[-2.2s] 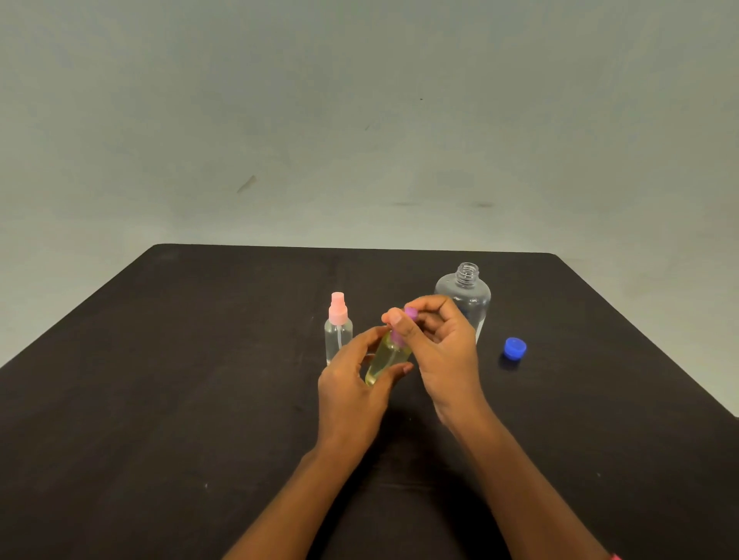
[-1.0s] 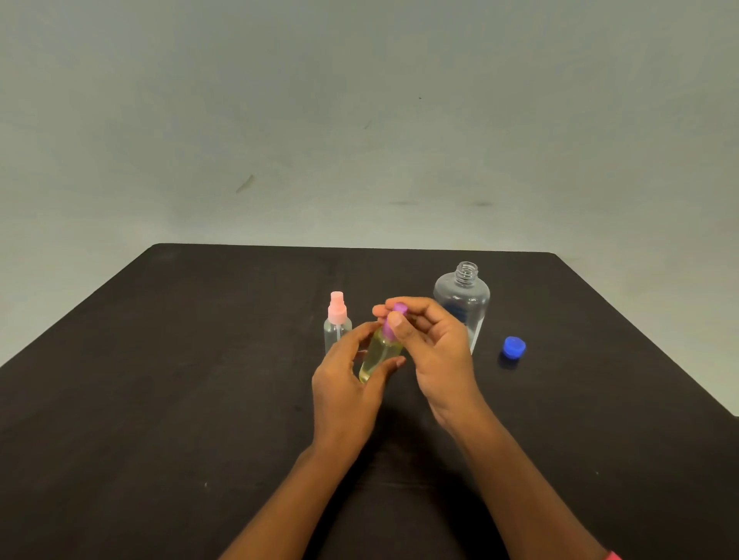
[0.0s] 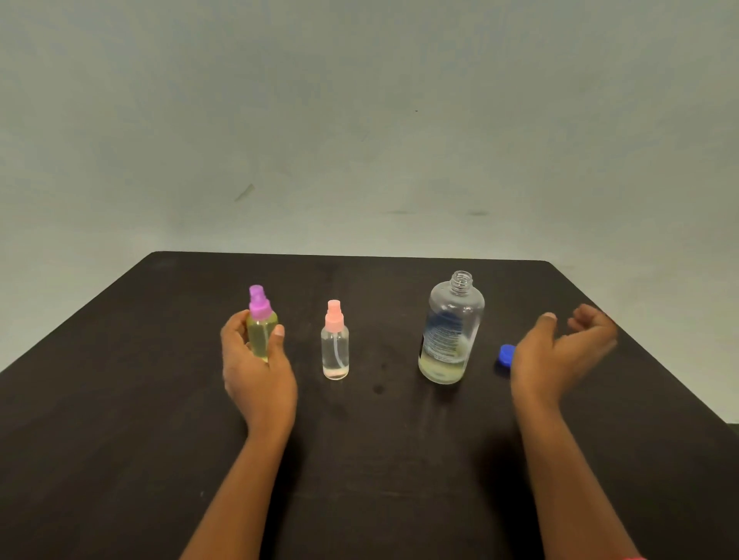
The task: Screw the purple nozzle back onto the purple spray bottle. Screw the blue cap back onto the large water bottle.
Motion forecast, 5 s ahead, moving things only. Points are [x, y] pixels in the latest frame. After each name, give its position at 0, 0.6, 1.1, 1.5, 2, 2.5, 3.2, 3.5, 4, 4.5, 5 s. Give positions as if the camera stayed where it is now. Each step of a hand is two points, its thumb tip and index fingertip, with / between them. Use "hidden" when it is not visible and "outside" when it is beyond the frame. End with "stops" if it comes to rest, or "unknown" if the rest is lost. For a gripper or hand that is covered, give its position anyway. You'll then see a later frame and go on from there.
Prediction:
purple-topped spray bottle: [262, 327] [297, 340] stops
blue bottle cap: [508, 356] [508, 356] [507, 354] [519, 301] [507, 281] [461, 291] [450, 294] [455, 293] [455, 296] [463, 297] [468, 298]
large clear water bottle: [451, 330] [451, 330] [451, 330] [451, 330] [453, 331] [440, 345] [436, 344] [439, 344] [439, 345] [442, 347] [445, 347]
left hand: [276, 325]/[249, 309] [314, 337]/[290, 321] [308, 339]/[263, 306] [446, 351]/[409, 298] [478, 351]/[439, 309] [464, 369]/[422, 320] [467, 370]/[418, 320] [469, 373]/[420, 322] [466, 373]/[421, 323] [473, 375]/[424, 324] [476, 377]/[429, 325]
right hand: [553, 315]/[582, 305] [511, 340]/[541, 323] [498, 363]/[503, 341] [501, 301]/[526, 289] [479, 291]/[501, 270] [445, 302]/[447, 267] [450, 301]/[436, 273] [436, 302]/[449, 277] [444, 298]/[444, 280] [453, 299]/[449, 273] [451, 294]/[461, 270]

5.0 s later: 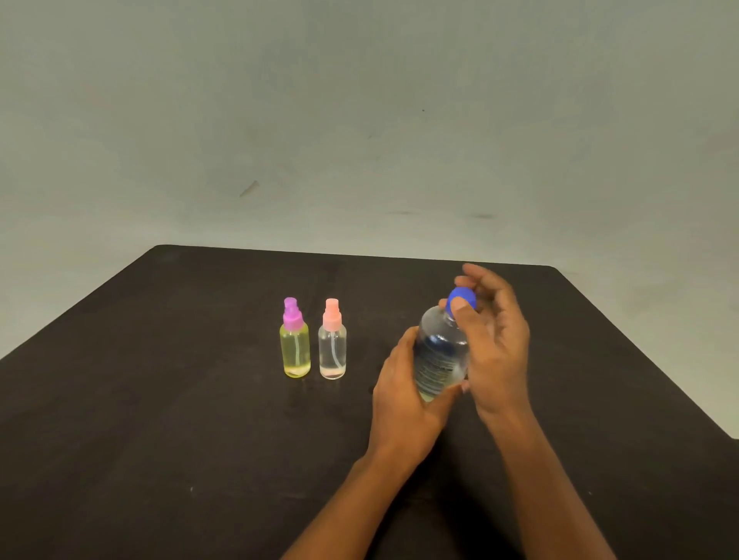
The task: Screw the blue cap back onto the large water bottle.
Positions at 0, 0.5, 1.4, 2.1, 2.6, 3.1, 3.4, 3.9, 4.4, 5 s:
blue bottle cap: [462, 301] [467, 302] [458, 302] [464, 303] [463, 303] [467, 305] [453, 300] [455, 299] [462, 290] [510, 279]
large clear water bottle: [441, 351] [443, 352] [439, 351] [441, 353] [442, 353] [445, 354] [438, 350] [440, 350] [447, 346] [491, 332]
left hand: [474, 382]/[427, 328] [473, 381]/[430, 329] [469, 381]/[427, 328] [470, 382]/[431, 329] [469, 381]/[432, 332] [473, 383]/[436, 331] [468, 380]/[428, 328] [468, 380]/[436, 328] [476, 388]/[409, 315] [337, 316]/[289, 296]
right hand: [450, 297]/[461, 272] [438, 295]/[471, 275] [430, 304]/[464, 286] [438, 298]/[459, 279] [429, 301]/[474, 278] [431, 301]/[474, 289] [455, 305]/[449, 277] [417, 316]/[464, 268] [429, 354]/[448, 315] [467, 315]/[516, 299]

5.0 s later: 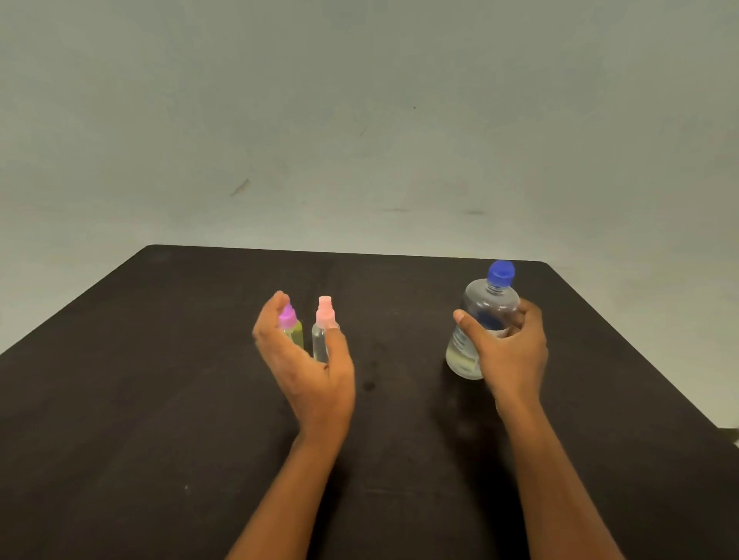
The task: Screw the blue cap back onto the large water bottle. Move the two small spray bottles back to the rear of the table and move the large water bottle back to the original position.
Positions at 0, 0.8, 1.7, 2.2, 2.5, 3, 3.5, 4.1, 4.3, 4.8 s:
purple-topped spray bottle: [292, 336] [288, 337] [290, 335] [316, 321] [321, 298] [319, 261] [320, 236] stops
pink-topped spray bottle: [324, 336] [324, 336] [327, 334] [343, 322] [346, 299] [340, 264] [338, 238] stops
left hand: [331, 313]/[282, 293] [314, 360]/[269, 319] [306, 352]/[291, 331] [324, 344]/[314, 310] [328, 321]/[322, 297] [324, 281]/[314, 259] [324, 256]/[316, 236] [323, 249]/[309, 236] [316, 255]/[299, 236] [320, 300]/[311, 277]
right hand: [460, 311]/[507, 294] [394, 327]/[400, 310] [314, 354]/[322, 319] [336, 340]/[349, 310] [339, 317]/[353, 293] [334, 283]/[344, 266] [333, 257]/[342, 245] [333, 248]/[345, 235] [348, 236]/[364, 232] [327, 301]/[321, 288]

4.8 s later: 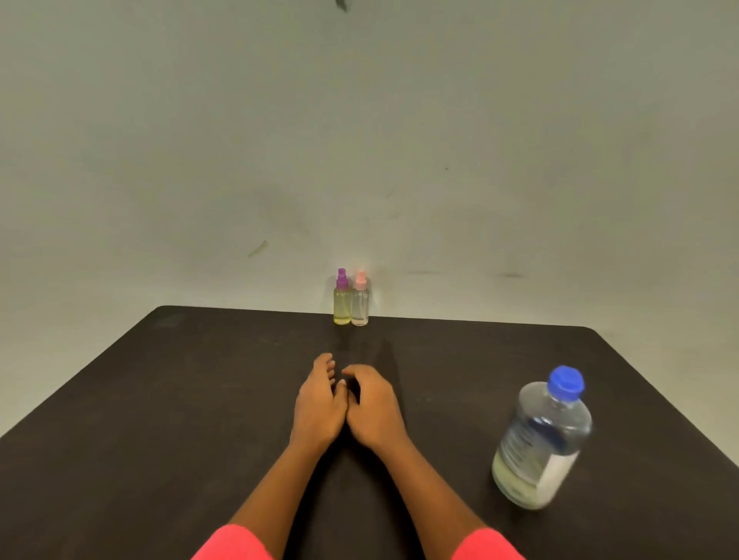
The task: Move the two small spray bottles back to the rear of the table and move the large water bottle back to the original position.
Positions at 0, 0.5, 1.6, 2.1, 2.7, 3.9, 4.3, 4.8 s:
blue bottle cap: [566, 383] [566, 383] [557, 378] [463, 405] [430, 390] [418, 319] [415, 297] [409, 273]
large clear water bottle: [542, 445] [542, 445] [534, 441] [448, 470] [420, 453] [412, 371] [410, 345] [405, 313]
left hand: [341, 382]/[331, 353] [363, 509]/[371, 470] [488, 508]/[445, 436] [442, 503]/[406, 440] [431, 500]/[412, 444] [414, 396]/[395, 358] [408, 367]/[402, 340] [406, 332]/[397, 308]
right hand: [348, 384]/[342, 367] [367, 522]/[340, 497] [492, 489]/[541, 436] [423, 524]/[445, 460] [399, 507]/[418, 446] [394, 404]/[416, 367] [392, 374]/[413, 346] [394, 338]/[409, 316]

